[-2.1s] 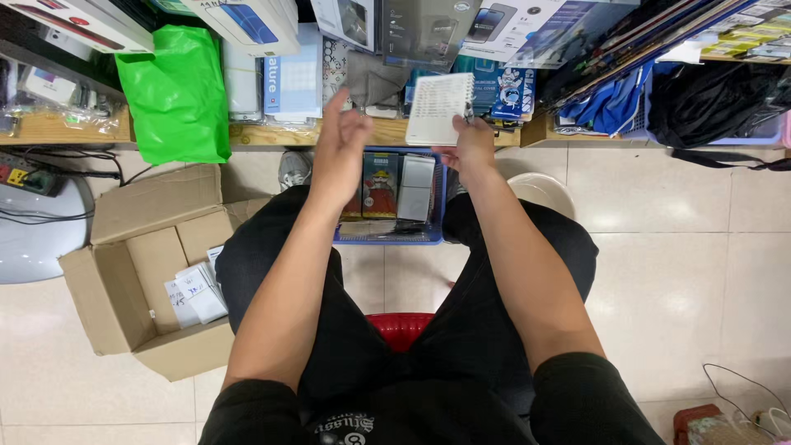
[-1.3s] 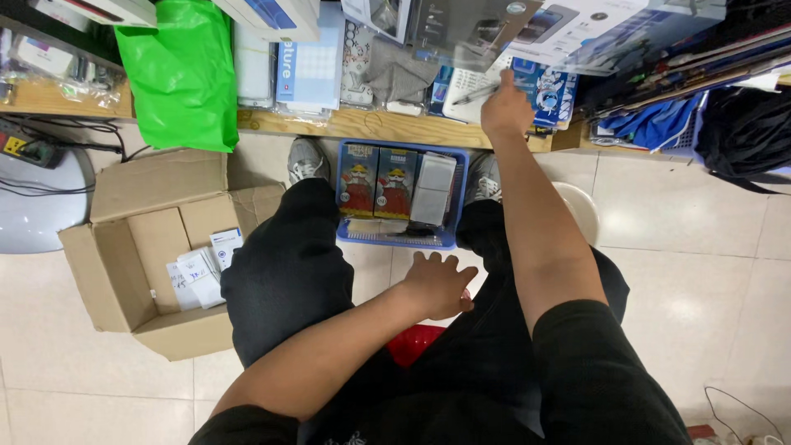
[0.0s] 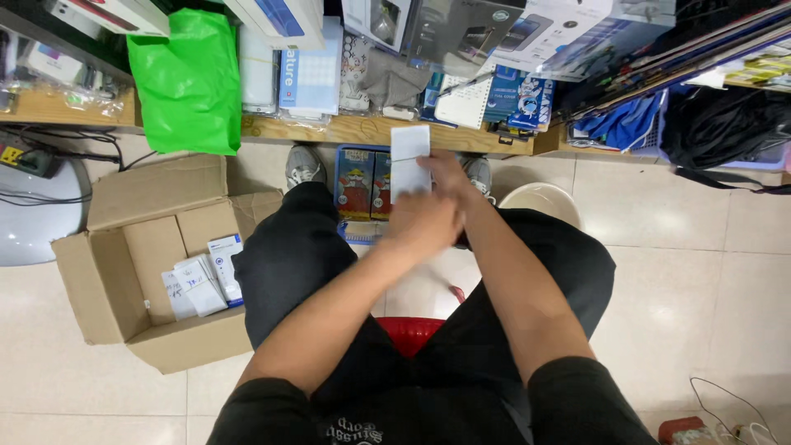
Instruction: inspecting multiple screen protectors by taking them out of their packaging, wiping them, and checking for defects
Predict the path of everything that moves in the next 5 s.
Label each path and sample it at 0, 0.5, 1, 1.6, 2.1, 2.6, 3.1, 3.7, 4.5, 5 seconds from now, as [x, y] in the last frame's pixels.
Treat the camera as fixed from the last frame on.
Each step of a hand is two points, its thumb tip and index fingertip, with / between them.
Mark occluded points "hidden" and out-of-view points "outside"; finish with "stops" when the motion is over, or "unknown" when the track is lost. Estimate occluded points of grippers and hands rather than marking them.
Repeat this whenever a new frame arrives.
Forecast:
plain white paper sleeve: [410, 161] [436, 124] [447, 133] [395, 108] [389, 120] [442, 118] [471, 107] [477, 107] [496, 92] [502, 87]
white sleeves with handwriting: hidden hidden hidden hidden hidden [383, 121] [389, 116] [402, 112] [404, 118] [404, 124]
rubber band: [409, 158] [435, 119] [454, 126] hidden hidden hidden hidden hidden hidden hidden
left hand: [459, 226]/[442, 227] [427, 117]/[428, 114] [422, 121]/[426, 112] [382, 106]/[381, 94] [379, 109]/[396, 77] [398, 117]/[400, 103] [393, 110]/[397, 99] [408, 114]/[407, 104] [407, 117]/[359, 63] [396, 119]/[393, 89]
right hand: [419, 155]/[421, 158] [451, 115]/[450, 104] [457, 122]/[452, 121] [449, 126]/[446, 136] [421, 144]/[419, 150] [447, 116]/[458, 117] [471, 102]/[468, 102] [484, 103]/[483, 103] [495, 91]/[500, 90] [493, 95]/[511, 76]

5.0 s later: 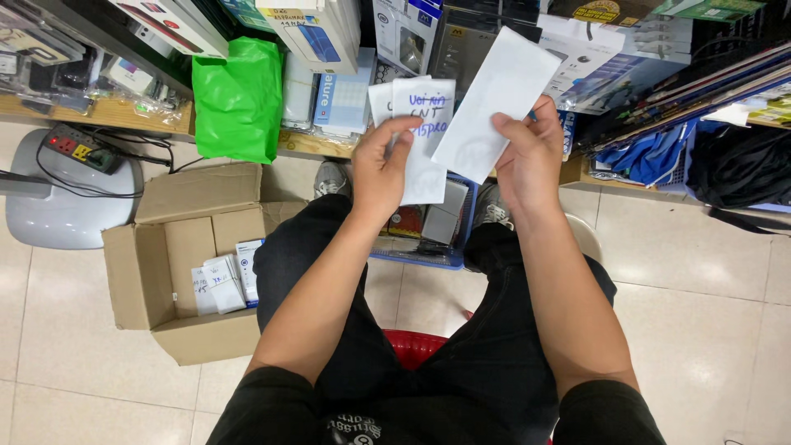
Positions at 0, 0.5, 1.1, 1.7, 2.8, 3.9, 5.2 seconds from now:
plain white paper sleeve: [496, 105] [503, 138] [547, 118] [531, 117] [491, 160] [496, 179] [480, 232]
white sleeves with handwriting: [414, 138] [439, 164] [407, 173] [407, 204] [445, 175] stops
black screen protector with eagle logo: hidden hidden hidden hidden hidden [551, 117] [596, 132]
left hand: [406, 133]/[404, 106] [461, 195]/[454, 179] [399, 177]/[409, 166] [404, 203]/[406, 191] [466, 214]/[475, 205] [464, 221]/[469, 176] [468, 203]/[515, 220]
right hand: [497, 116]/[516, 100] [505, 140]/[490, 101] [573, 83]/[543, 61] [542, 86]/[516, 79] [498, 143]/[452, 117] [577, 99]/[577, 107] [703, 83]/[640, 59]

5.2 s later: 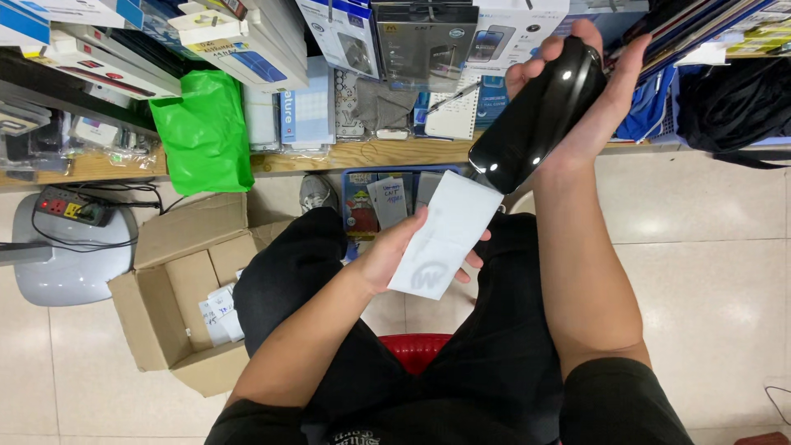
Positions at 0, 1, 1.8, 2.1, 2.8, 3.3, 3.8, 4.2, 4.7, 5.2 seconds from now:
plain white paper sleeve: [445, 235] [392, 250] [383, 231] [385, 226] [387, 231] [371, 239] [364, 239] [326, 232] [352, 249] [324, 240]
black screen protector with eagle logo: [538, 115] [406, 186] [383, 174] [385, 170] [390, 174] [375, 186] [369, 181] [327, 162] [365, 184] [324, 166]
left hand: [425, 209]/[481, 215] [368, 171]/[439, 176] [355, 154]/[411, 143] [354, 151]/[409, 139] [359, 154]/[412, 150] [348, 160]/[397, 156] [345, 169]/[389, 151] [291, 155]/[342, 132] [340, 173]/[379, 153] [286, 157]/[340, 137]
right hand: [638, 44]/[564, 31] [470, 115]/[416, 101] [437, 114]/[412, 99] [433, 110]/[411, 94] [424, 126]/[410, 93] [405, 166]/[394, 117] [389, 191]/[377, 122] [352, 263]/[319, 217] [388, 190]/[379, 115] [336, 272]/[303, 223]

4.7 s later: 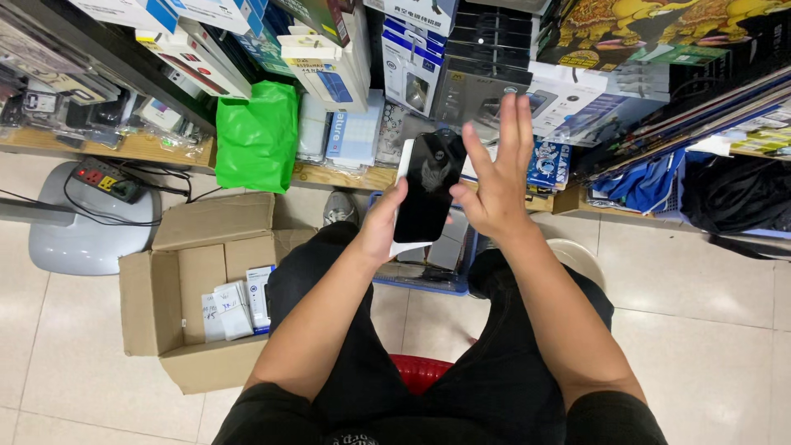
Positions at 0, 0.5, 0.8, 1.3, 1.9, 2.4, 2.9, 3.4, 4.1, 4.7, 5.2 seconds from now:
plain white paper sleeve: [403, 242] [380, 230] [362, 216] [378, 227] [408, 240] [402, 195] [424, 174] [399, 245] [408, 164] [393, 242] [398, 232]
black screen protector with eagle logo: [429, 187] [395, 167] [378, 155] [396, 163] [428, 182] [424, 183] [445, 196] [427, 187] [435, 191] [414, 182] [396, 173]
left hand: [410, 174]/[442, 165] [366, 153]/[413, 146] [347, 145]/[397, 136] [363, 152]/[412, 142] [403, 174]/[444, 169] [382, 158]/[434, 156] [413, 181]/[449, 182] [394, 172]/[451, 180] [404, 181]/[451, 187] [386, 157]/[436, 168] [368, 150]/[406, 151]
right hand: [450, 194]/[459, 130] [384, 261]/[367, 212] [388, 264]/[370, 218] [397, 255]/[377, 211] [456, 190]/[451, 135] [411, 238]/[392, 192] [434, 210]/[434, 149] [470, 190]/[470, 126] [471, 198]/[467, 134] [441, 215]/[444, 144] [424, 236]/[416, 173]

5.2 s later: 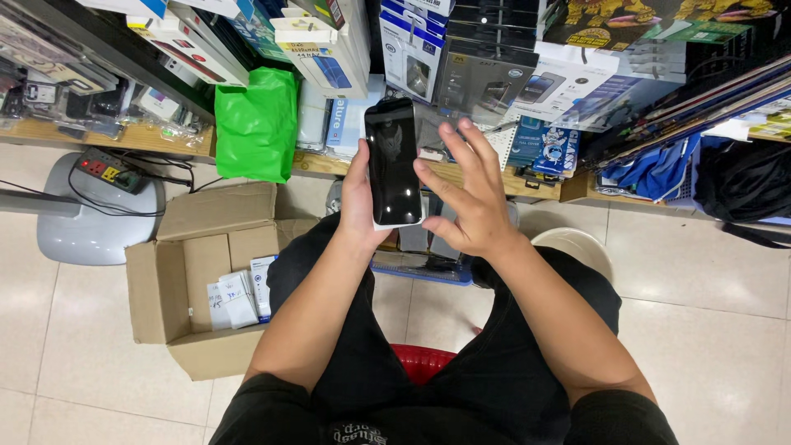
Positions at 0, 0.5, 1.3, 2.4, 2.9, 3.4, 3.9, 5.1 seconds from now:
plain white paper sleeve: [397, 224] [381, 211] [383, 209] [391, 160] [428, 197] [430, 205] [427, 240] [426, 238]
black screen protector with eagle logo: [394, 163] [368, 149] [375, 153] [415, 173] [444, 191] [456, 187] [462, 198] [464, 204]
left hand: [364, 139]/[404, 140] [334, 132]/[383, 118] [333, 134]/[385, 118] [389, 161]/[399, 127] [442, 205]/[445, 143] [446, 215]/[466, 153] [423, 192]/[484, 202] [438, 190]/[465, 190]
right hand: [422, 229]/[413, 164] [410, 248]/[399, 181] [403, 252]/[391, 202] [422, 258]/[397, 208] [473, 213]/[441, 159] [523, 151]/[477, 119] [505, 149]/[471, 113] [500, 132]/[451, 124]

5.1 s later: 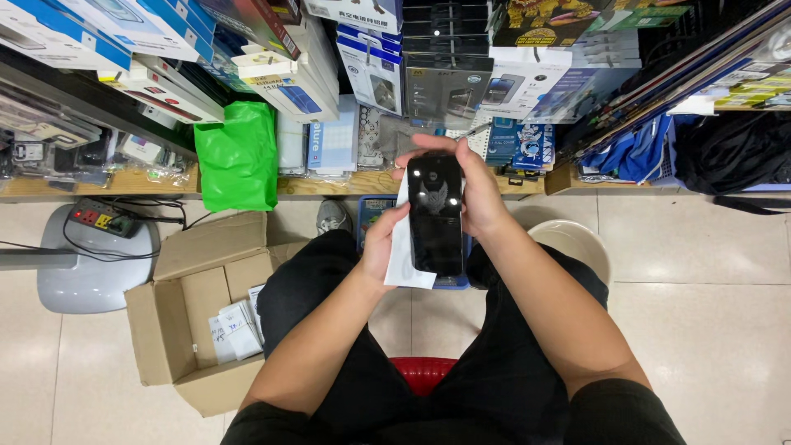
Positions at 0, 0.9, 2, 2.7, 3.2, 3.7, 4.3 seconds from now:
plain white paper sleeve: [405, 250] [408, 237] [429, 260] [408, 190] [429, 206] [429, 248] [426, 217]
black screen protector with eagle logo: [436, 213] [439, 201] [461, 202] [479, 181] [443, 188] [457, 203] [474, 188]
left hand: [410, 202]/[438, 198] [408, 196]/[430, 186] [416, 218]/[465, 218] [424, 214]/[407, 171] [451, 218]/[433, 167] [423, 209]/[476, 213] [415, 201]/[430, 196]
right hand: [457, 141]/[411, 138] [483, 138]/[448, 120] [533, 133]/[445, 123] [547, 114]/[475, 114] [465, 130]/[443, 122] [516, 124]/[438, 128] [533, 117]/[457, 127]

